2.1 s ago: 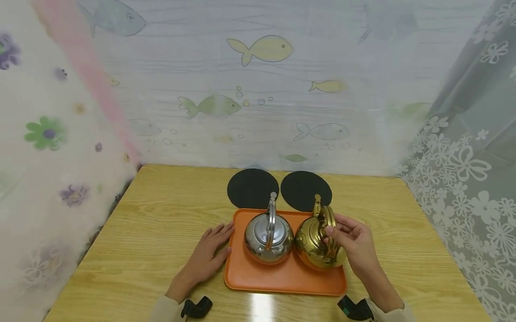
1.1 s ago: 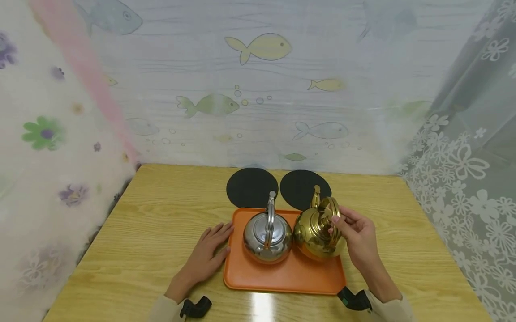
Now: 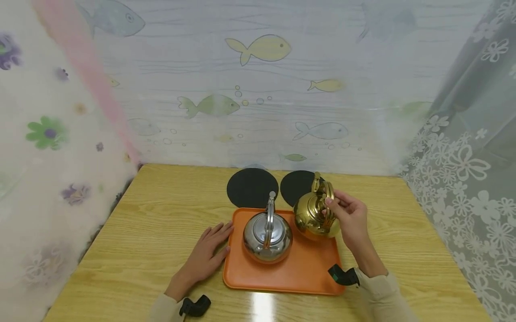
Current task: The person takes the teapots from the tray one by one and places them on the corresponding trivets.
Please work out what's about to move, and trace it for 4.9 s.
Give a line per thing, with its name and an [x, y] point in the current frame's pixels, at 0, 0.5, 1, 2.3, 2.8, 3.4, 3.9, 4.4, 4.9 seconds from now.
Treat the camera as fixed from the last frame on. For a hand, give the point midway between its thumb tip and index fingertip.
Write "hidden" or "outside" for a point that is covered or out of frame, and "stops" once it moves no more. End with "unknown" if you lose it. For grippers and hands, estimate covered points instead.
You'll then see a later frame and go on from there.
gold metal teapot: [317, 216] [315, 213] [314, 211] [313, 206] [311, 202] [311, 200] [311, 198] [310, 198] [310, 194]
right hand: [324, 195] [323, 190] [319, 188] [314, 186] [311, 183] [311, 181] [311, 179] [311, 176] [311, 172]

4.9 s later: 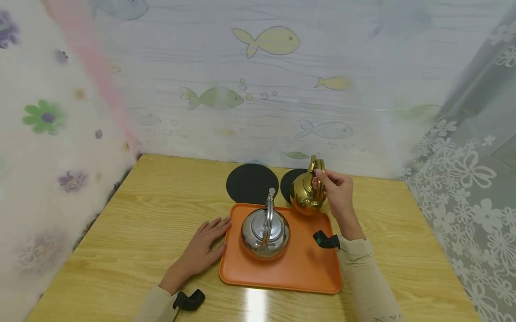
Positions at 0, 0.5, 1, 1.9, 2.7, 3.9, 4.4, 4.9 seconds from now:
right hand: [313, 172] [310, 168] [308, 164] [309, 162] [314, 165] [281, 209] [274, 207] [268, 211]

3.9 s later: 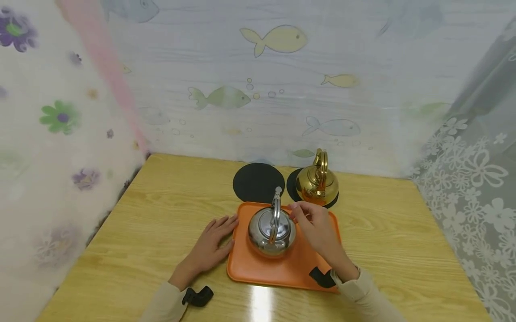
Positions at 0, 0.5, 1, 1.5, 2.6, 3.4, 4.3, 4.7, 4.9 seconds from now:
silver metal teapot: [272, 232] [272, 232] [272, 232] [271, 232] [270, 232] [269, 231] [266, 224] [265, 218] [265, 217]
right hand: [287, 207] [281, 205] [275, 209] [270, 211] [268, 213] [267, 213] [264, 205] [264, 201] [263, 199]

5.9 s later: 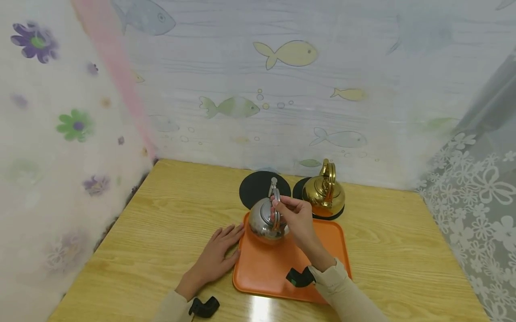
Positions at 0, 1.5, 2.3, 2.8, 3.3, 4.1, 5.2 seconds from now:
silver metal teapot: [269, 220] [273, 205] [272, 198] [270, 195] [268, 191] stops
right hand: [271, 200] [274, 179] [271, 174] [270, 170] [267, 167] stops

